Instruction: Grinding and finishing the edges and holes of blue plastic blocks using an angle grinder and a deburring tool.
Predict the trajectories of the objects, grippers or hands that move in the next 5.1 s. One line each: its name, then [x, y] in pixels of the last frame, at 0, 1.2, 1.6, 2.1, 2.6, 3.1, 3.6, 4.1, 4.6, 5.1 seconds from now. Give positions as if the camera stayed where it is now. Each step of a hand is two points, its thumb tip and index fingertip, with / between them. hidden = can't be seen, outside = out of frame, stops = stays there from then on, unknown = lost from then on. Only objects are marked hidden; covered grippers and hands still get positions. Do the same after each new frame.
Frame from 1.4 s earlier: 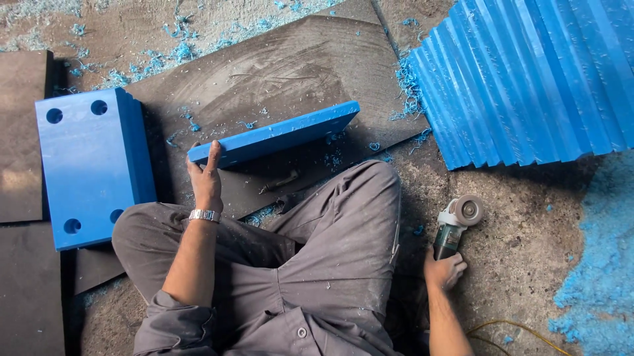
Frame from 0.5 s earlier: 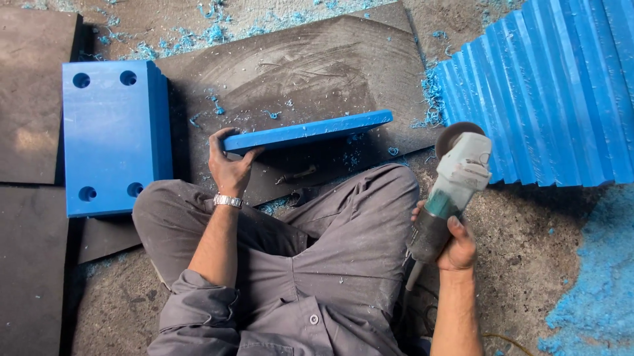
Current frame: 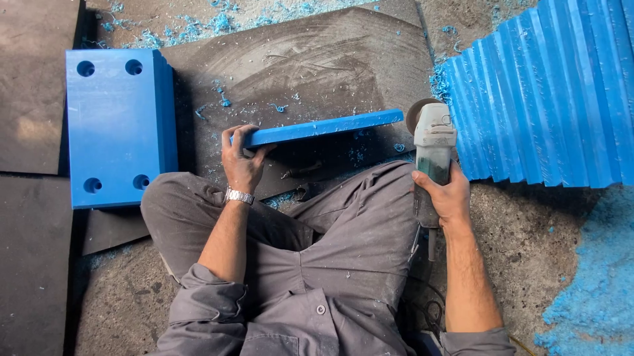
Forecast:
blue plastic block with four holes: [320, 130] [316, 131] [322, 129] [314, 127] [327, 128] [323, 125] [322, 127] [324, 130] [323, 135] [324, 112]
angle grinder: [433, 158] [345, 160] [417, 158] [349, 163] [313, 169] [322, 165] [320, 168] [283, 184] [383, 167] [463, 190]
left hand: [270, 146]/[253, 128] [269, 146]/[255, 130] [270, 145]/[255, 129] [264, 148]/[250, 128] [257, 151]/[245, 130] [257, 152]/[243, 128] [257, 151]/[244, 130] [257, 151]/[245, 133] [258, 155]/[249, 135] [267, 126]/[249, 107]
right hand: [414, 173]/[427, 161] [335, 185]/[353, 159] [398, 170]/[412, 161] [333, 184]/[351, 168] [301, 190]/[320, 168] [308, 185]/[327, 169] [303, 188]/[324, 170] [278, 207]/[283, 185] [374, 180]/[377, 167] [459, 196]/[451, 184]

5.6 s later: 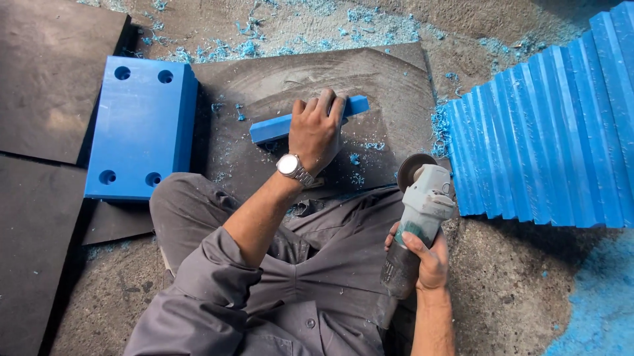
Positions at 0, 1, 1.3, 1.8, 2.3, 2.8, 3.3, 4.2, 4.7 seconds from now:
blue plastic block with four holes: [309, 121] [303, 140] [290, 143] [286, 143] [293, 144] [292, 144] [304, 142] [310, 143] [311, 141]
angle grinder: [418, 222] [379, 194] [346, 196] [345, 204] [351, 225] [310, 228] [457, 240] [415, 217] [349, 207]
left hand: [332, 116]/[339, 94] [264, 156]/[256, 135] [261, 159]/[256, 137] [263, 160]/[255, 137] [270, 163]/[259, 141] [280, 167]/[260, 144] [275, 155]/[262, 136] [331, 146]/[341, 130] [246, 155]/[241, 136]
right hand: [408, 235]/[401, 221] [365, 209]/[366, 194] [329, 216]/[336, 199] [326, 224]/[335, 204] [344, 248]/[340, 228] [299, 247]/[305, 223] [460, 241]/[450, 227] [402, 220]/[403, 216] [337, 216]/[342, 206]

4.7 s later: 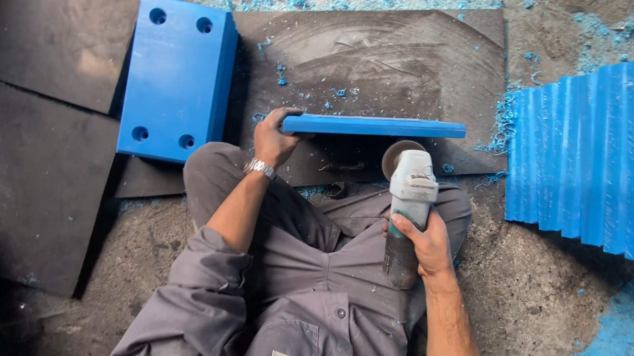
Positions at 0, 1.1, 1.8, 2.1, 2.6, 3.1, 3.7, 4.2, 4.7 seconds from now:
blue plastic block with four holes: [373, 127] [376, 133] [389, 116] [399, 130] [379, 139] [378, 140] [378, 139] [369, 135] [380, 137]
angle grinder: [409, 210] [495, 196] [493, 246] [483, 234] [470, 228] [457, 226] [462, 228] [425, 222] [365, 214]
left hand: [300, 132]/[299, 111] [304, 137]/[305, 118] [412, 117]/[425, 97] [383, 139]/[396, 118] [357, 153]/[349, 129] [358, 153]/[346, 133] [357, 156]/[347, 136] [353, 152]/[345, 130] [357, 154]/[344, 131]
right hand: [397, 218]/[399, 205] [494, 188]/[489, 185] [497, 260]/[489, 232] [478, 253]/[468, 231] [455, 241]/[459, 222] [435, 240]/[444, 221] [436, 240]/[440, 223] [395, 240]/[408, 218] [339, 238]/[363, 198]

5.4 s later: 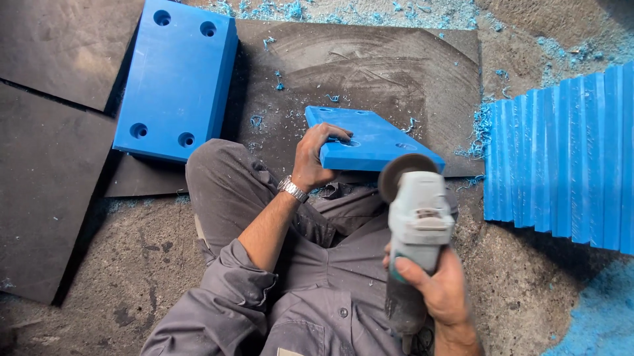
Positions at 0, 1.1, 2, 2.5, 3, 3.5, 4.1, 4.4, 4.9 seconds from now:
blue plastic block with four holes: [369, 140] [347, 121] [343, 134] [324, 123] [347, 130] [358, 123] stops
angle grinder: [415, 243] [470, 275] [475, 272] [462, 268] stops
small deburring tool: [348, 166] [348, 166] [348, 166] [348, 166] [332, 182] [336, 146] [317, 130] [306, 138] [317, 121]
left hand: [347, 158]/[344, 137] [346, 141]/[297, 118] [314, 156]/[310, 149] [286, 124]/[260, 116] [311, 135]/[284, 109] [308, 146]/[292, 125] [319, 163]/[289, 128] [315, 160]/[293, 132] [319, 159]/[292, 127]
right hand: [407, 259]/[402, 235] [452, 276]/[483, 272] [452, 268]/[472, 272] [351, 190]/[355, 172] [342, 189]/[341, 176] [337, 158]/[344, 147] [324, 142]/[335, 142] [313, 151]/[320, 152] [321, 141]/[334, 135]

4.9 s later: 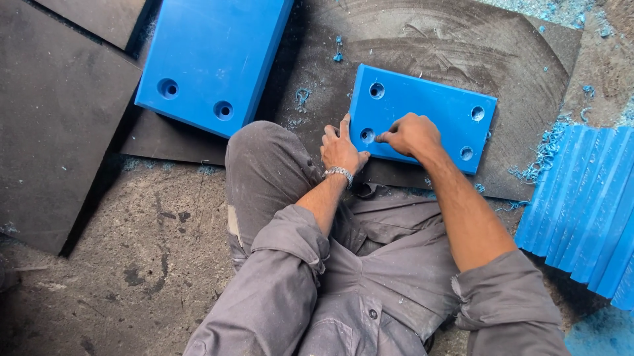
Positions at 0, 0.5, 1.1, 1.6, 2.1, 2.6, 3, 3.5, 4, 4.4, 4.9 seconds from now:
blue plastic block with four holes: [421, 119] [421, 119] [421, 119] [421, 119] [413, 115] [397, 122] [387, 118] stops
small deburring tool: [392, 132] [383, 78] [385, 86] [384, 65] [480, 139] [473, 147] [462, 107] [477, 108] [478, 111] [479, 114] hidden
left hand: [367, 155]/[346, 112] [370, 154]/[349, 102] [370, 154]/[349, 101] [370, 152]/[349, 101] [365, 149]/[370, 133] [372, 150]/[354, 133] [384, 163]/[396, 130] stops
right hand: [378, 140]/[392, 135] [380, 89]/[388, 82] [379, 100]/[393, 105] [379, 79]/[392, 73] [470, 141]/[478, 154] [457, 153]/[465, 154] [442, 118]/[451, 117] [454, 118]/[463, 119] [439, 111]/[452, 101] [453, 123]/[464, 124] [442, 106]/[456, 104]

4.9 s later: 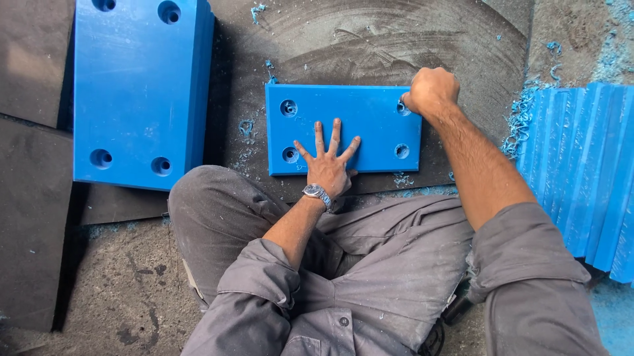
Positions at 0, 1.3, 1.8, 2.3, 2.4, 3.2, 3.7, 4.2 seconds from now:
blue plastic block with four holes: [344, 130] [344, 130] [344, 130] [344, 130] [344, 130] [399, 154] [393, 120] [391, 158]
small deburring tool: hidden hidden [421, 142] [446, 158] [434, 150] [496, 145] [485, 138] [474, 189]
left hand: [356, 174]/[360, 140] [355, 172]/[361, 136] [348, 168]/[361, 137] [346, 153]/[339, 129] [320, 140]/[298, 118] [302, 121]/[308, 116] [313, 101]/[299, 84] [273, 115]/[290, 133]
right hand: [403, 98]/[419, 93] [403, 159]/[416, 164] [413, 143]/[434, 142] [436, 160]/[450, 152] [421, 152]/[439, 147] [476, 151]/[482, 163] [475, 110]/[471, 129] [502, 151]/[480, 157]

